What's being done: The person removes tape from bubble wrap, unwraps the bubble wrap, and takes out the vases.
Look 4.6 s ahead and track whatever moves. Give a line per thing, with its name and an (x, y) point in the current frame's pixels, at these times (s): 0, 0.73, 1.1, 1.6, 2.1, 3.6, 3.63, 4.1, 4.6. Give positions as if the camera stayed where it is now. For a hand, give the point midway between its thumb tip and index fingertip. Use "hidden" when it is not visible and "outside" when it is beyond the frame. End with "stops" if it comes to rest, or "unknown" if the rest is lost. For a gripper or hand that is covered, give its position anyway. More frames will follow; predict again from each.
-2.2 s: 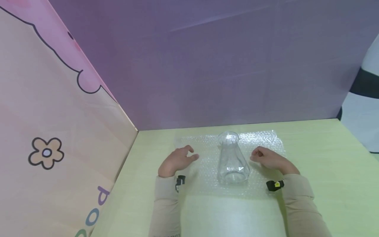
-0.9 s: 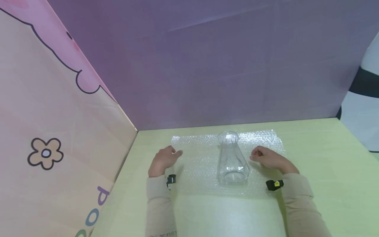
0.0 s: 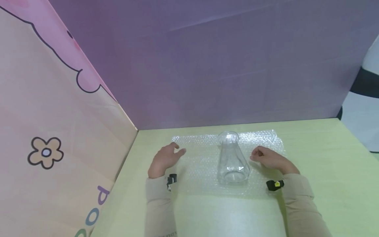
left hand: (183, 148) (207, 159) stops

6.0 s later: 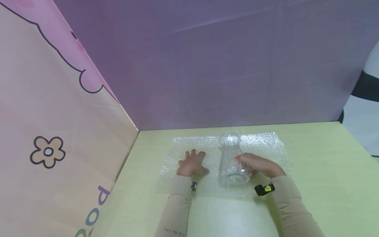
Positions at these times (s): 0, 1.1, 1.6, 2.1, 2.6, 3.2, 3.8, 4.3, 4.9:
clear glass vase: (233, 163) (233, 162) (232, 161) (231, 160) (232, 158) (235, 153) (236, 150) (236, 147) (237, 145)
right hand: (236, 160) (236, 161) (236, 161) (236, 160) (236, 157) (240, 154) (242, 152) (242, 152) (242, 149)

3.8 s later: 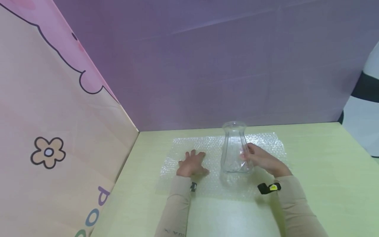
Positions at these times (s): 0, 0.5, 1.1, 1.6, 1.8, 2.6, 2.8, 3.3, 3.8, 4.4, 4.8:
clear glass vase: (236, 150) (236, 147) (237, 145) (238, 144) (238, 144) (241, 141) (242, 141) (244, 140) (247, 138) (248, 137) (252, 135)
right hand: (242, 153) (242, 152) (242, 149) (244, 148) (244, 148) (247, 147) (248, 147) (249, 146) (251, 143) (253, 142) (256, 141)

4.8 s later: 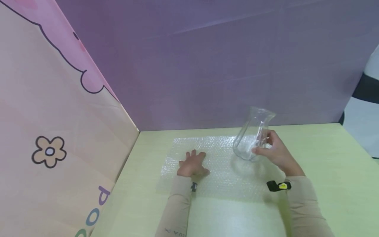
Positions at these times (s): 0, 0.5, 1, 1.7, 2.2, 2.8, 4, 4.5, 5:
clear glass vase: (253, 135) (258, 133) (263, 132) (266, 130) (270, 129) (270, 128) (287, 125) (293, 125) (298, 126)
right hand: (257, 141) (262, 139) (266, 138) (268, 137) (271, 136) (273, 135) (286, 132) (291, 132) (296, 132)

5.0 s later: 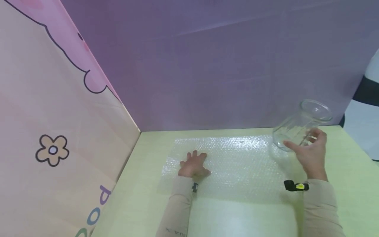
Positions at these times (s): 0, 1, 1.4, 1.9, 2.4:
clear glass vase: (299, 127) (307, 130) (310, 132) (309, 135) (309, 137)
right hand: (297, 133) (308, 136) (310, 138) (309, 141) (309, 144)

